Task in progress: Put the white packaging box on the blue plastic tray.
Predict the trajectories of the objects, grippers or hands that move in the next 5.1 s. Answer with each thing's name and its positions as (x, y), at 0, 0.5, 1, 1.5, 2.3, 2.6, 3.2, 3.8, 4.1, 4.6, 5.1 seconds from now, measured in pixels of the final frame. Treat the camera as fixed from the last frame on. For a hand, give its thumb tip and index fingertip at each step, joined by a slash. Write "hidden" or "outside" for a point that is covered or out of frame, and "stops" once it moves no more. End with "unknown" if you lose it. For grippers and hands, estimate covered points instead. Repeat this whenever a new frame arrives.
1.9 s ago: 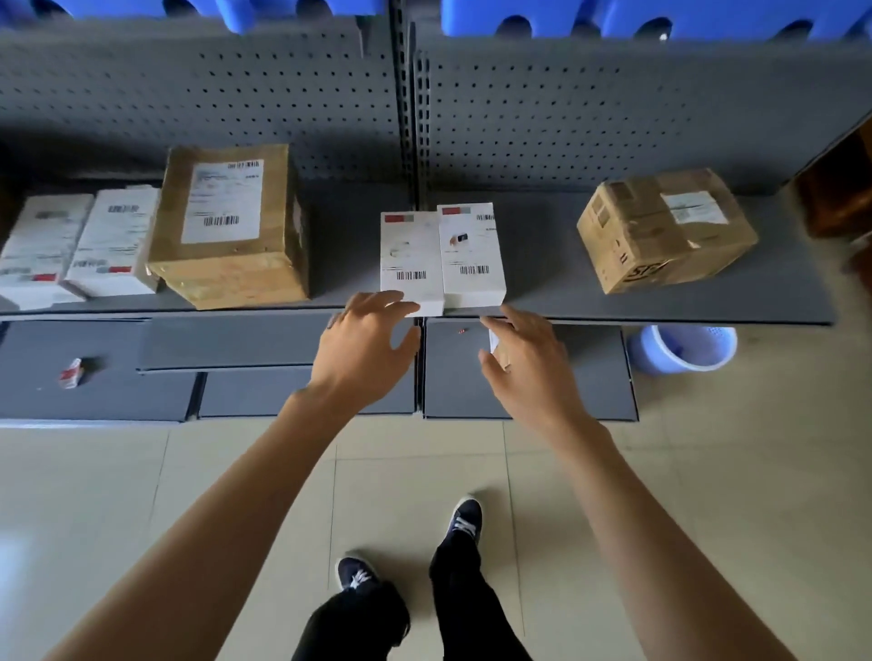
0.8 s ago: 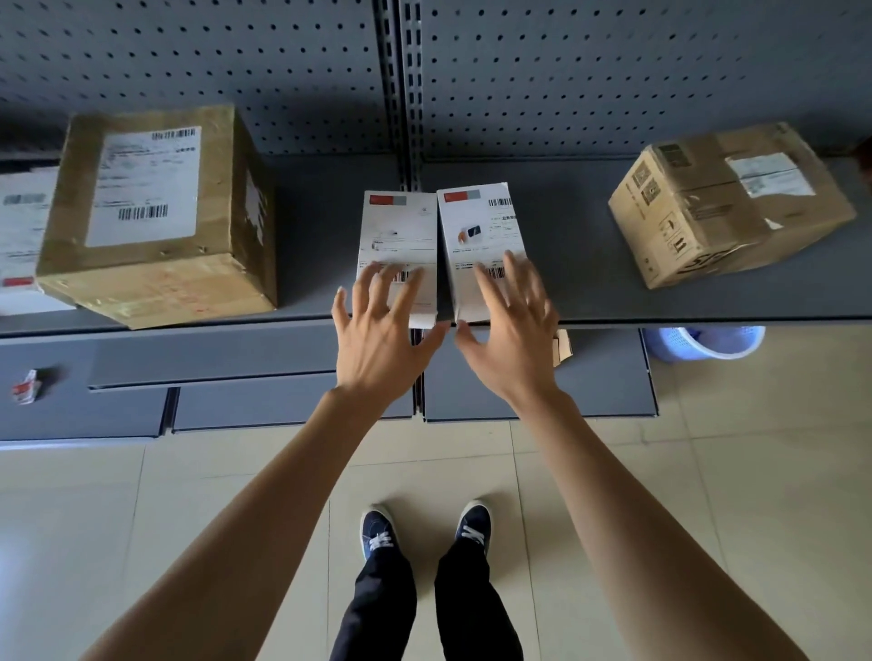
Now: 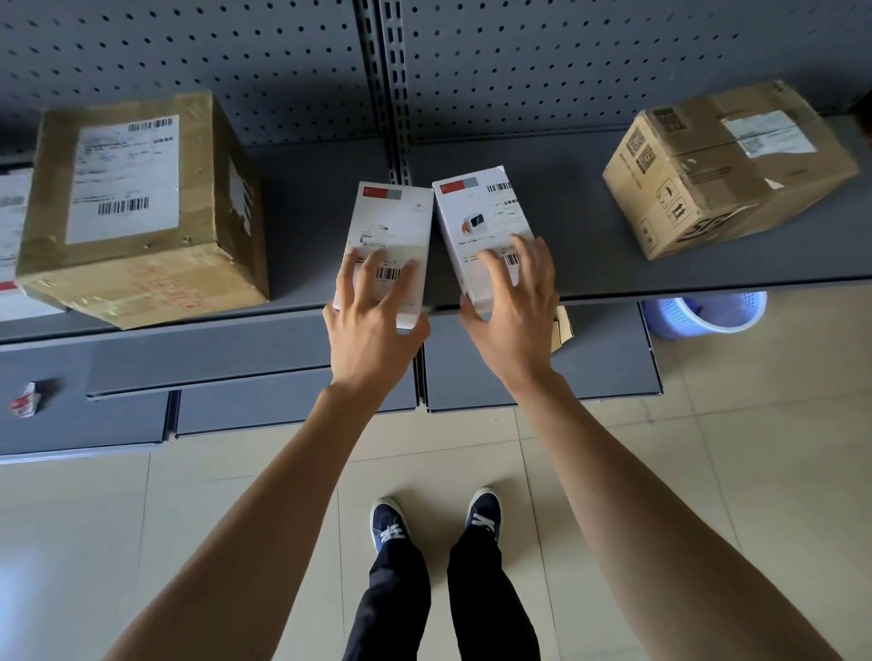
white box with red and grey corner label: (386, 253) (396, 286) (531, 363) hidden hidden hidden hidden hidden hidden hidden hidden
white box with red label and small picture: (485, 238) (531, 276) (866, 401) hidden hidden hidden hidden hidden hidden hidden hidden
left hand: (419, 316)/(406, 268) (415, 357)/(407, 311) (507, 464)/(525, 392) unknown
right hand: (469, 298)/(487, 260) (512, 328)/(537, 288) (787, 463)/(862, 405) unknown

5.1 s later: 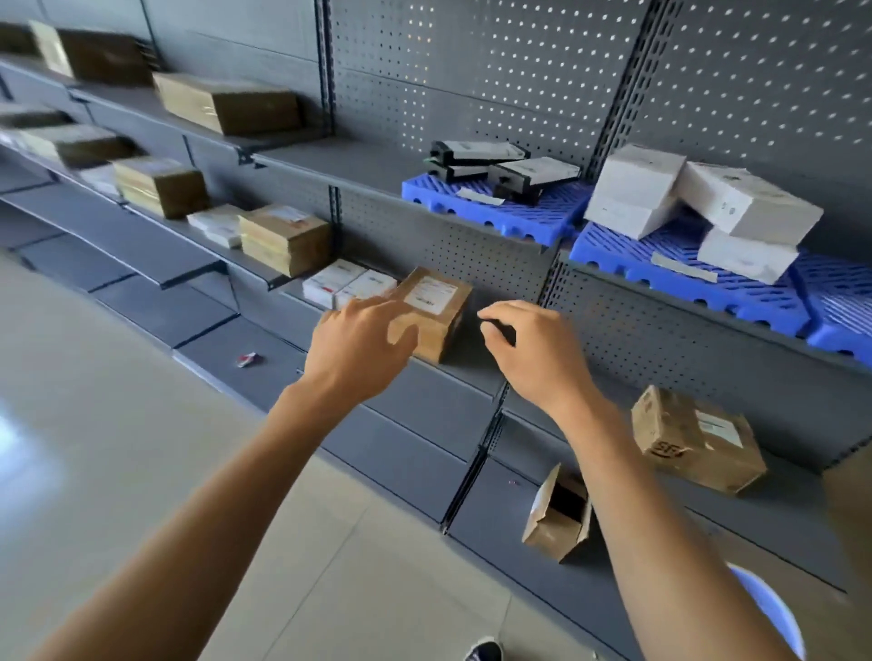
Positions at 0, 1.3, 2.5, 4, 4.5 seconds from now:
left hand: (420, 323)/(416, 302) (265, 340)/(262, 331) (247, 303)/(255, 303) (312, 294)/(316, 291) (319, 302)/(330, 281)
right hand: (489, 321)/(480, 315) (307, 330)/(305, 320) (288, 326)/(300, 320) (331, 306)/(349, 307) (335, 309)/(363, 296)

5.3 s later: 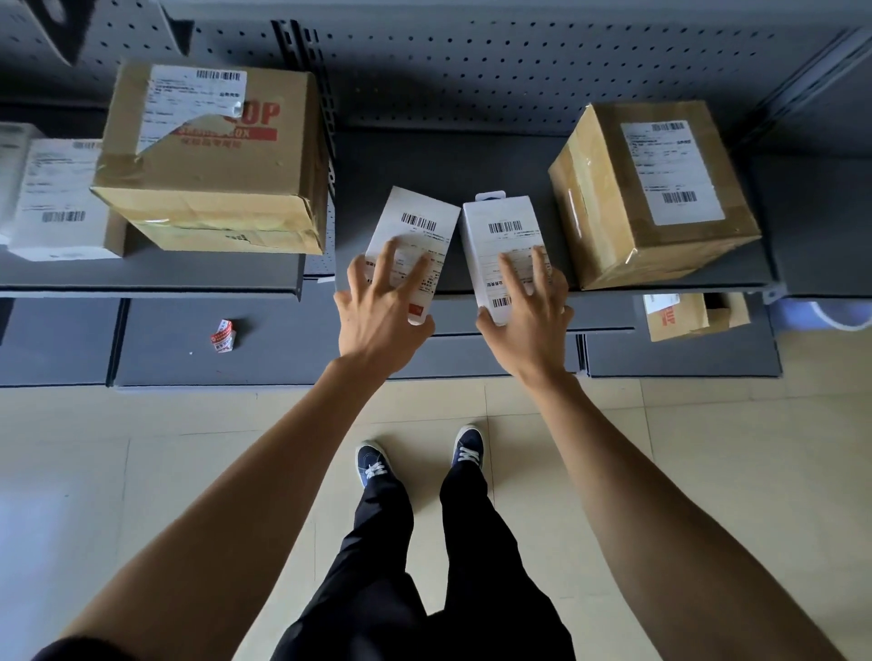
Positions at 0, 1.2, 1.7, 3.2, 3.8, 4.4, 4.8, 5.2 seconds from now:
white box with barcodes and red patch: (407, 253) outside outside hidden hidden outside stops
white box with barcodes and hang tab: (505, 256) outside outside hidden hidden hidden hidden hidden
left hand: (423, 321)/(424, 261) outside outside unknown
right hand: (485, 313)/(505, 262) outside outside unknown

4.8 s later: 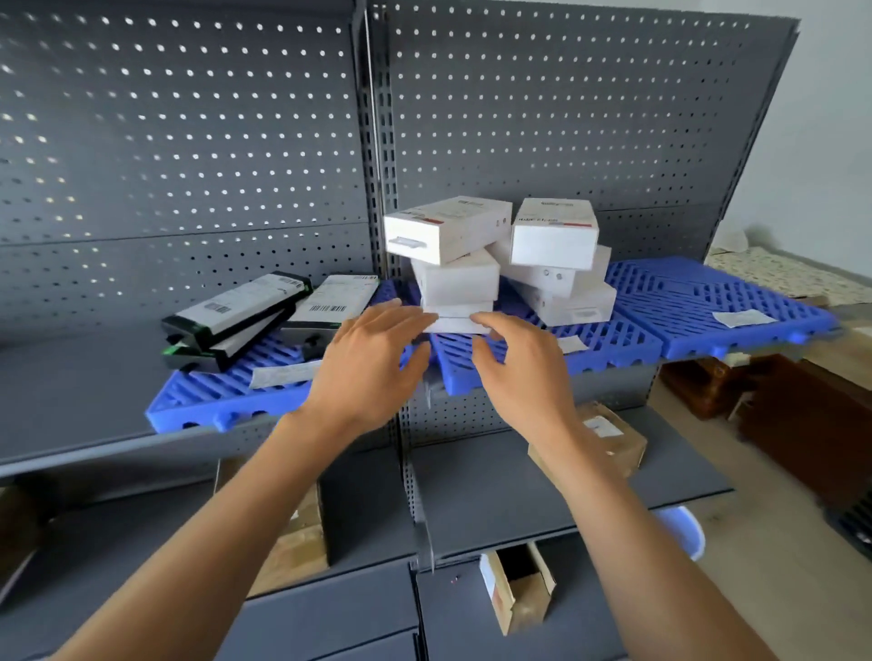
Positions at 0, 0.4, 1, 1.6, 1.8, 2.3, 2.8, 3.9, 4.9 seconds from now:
left hand: (421, 346)/(428, 317) (183, 536)/(205, 487) outside outside outside outside outside outside outside
right hand: (478, 338)/(474, 313) (262, 516)/(263, 489) outside outside outside outside outside outside outside

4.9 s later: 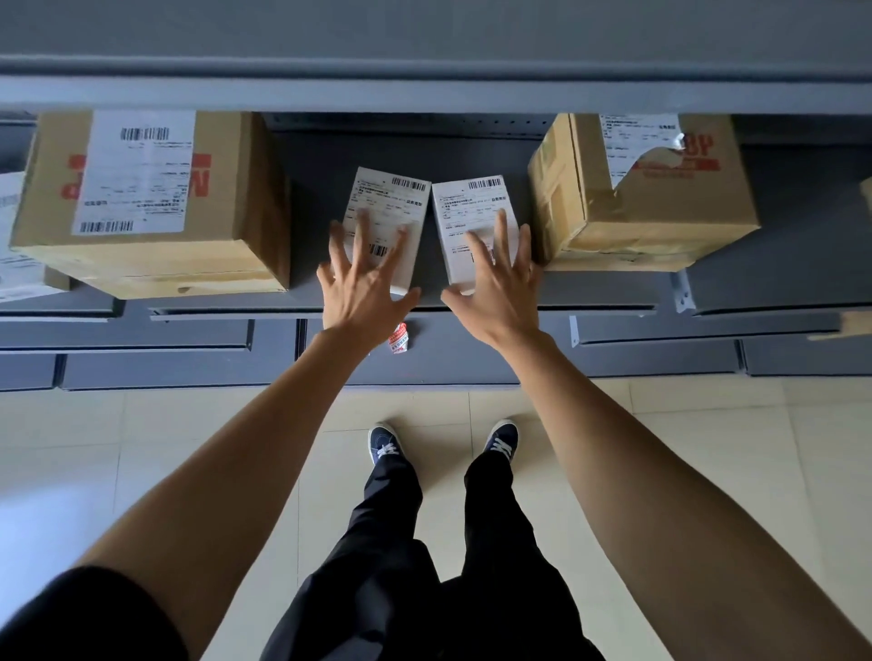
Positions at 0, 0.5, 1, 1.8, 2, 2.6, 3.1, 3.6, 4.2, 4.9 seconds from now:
flat white box with shipping label: (383, 229) (382, 238) (388, 264) (736, 568) outside outside outside outside outside outside
flat white box with shipping label: (477, 232) (479, 242) (496, 293) outside outside outside outside outside outside outside
left hand: (419, 293)/(400, 225) (418, 296)/(398, 233) (409, 337)/(409, 274) outside/(773, 621) outside outside outside outside outside outside
right hand: (448, 291)/(468, 239) (447, 293)/(467, 244) (464, 337)/(486, 299) outside outside outside outside outside outside outside

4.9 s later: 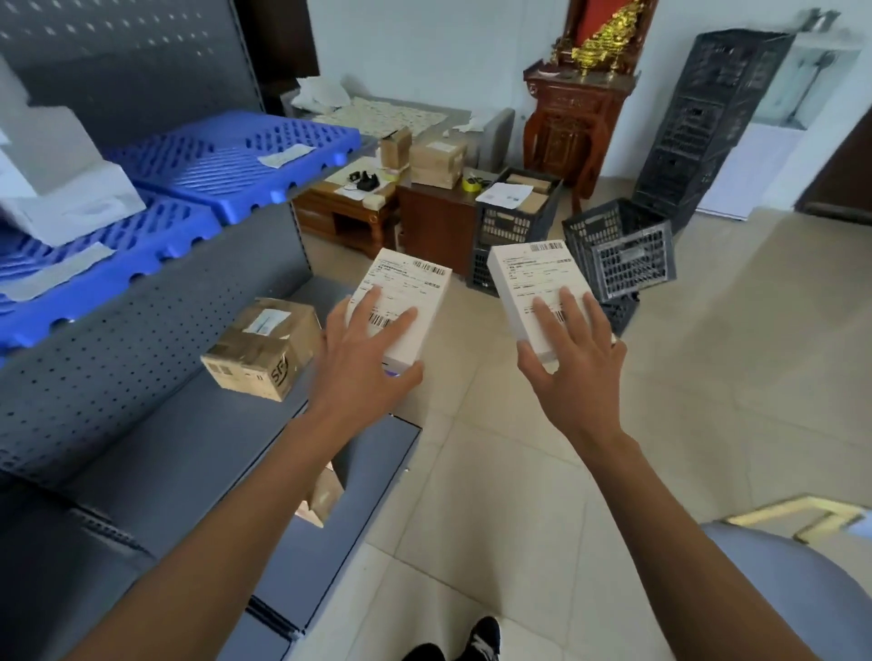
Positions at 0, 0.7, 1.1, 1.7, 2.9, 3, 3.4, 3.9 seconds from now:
flat white box with shipping label: (398, 307) (335, 132) (251, 99) (183, 120) (183, 142) (183, 142) (183, 142) hidden
flat white box with shipping label: (545, 298) (436, 142) (356, 96) (255, 116) (244, 129) (244, 129) (244, 129) hidden
left hand: (417, 363)/(408, 307) (369, 177)/(343, 130) (291, 131)/(257, 94) (228, 131)/(182, 104) (216, 152)/(173, 136) (203, 167)/(157, 153) (138, 387)/(55, 392) outside
right hand: (525, 344)/(541, 307) (432, 169)/(436, 137) (362, 114)/(358, 85) (279, 102)/(261, 84) (237, 124)/(209, 118) (228, 138)/(189, 126) (169, 330)/(99, 328) outside

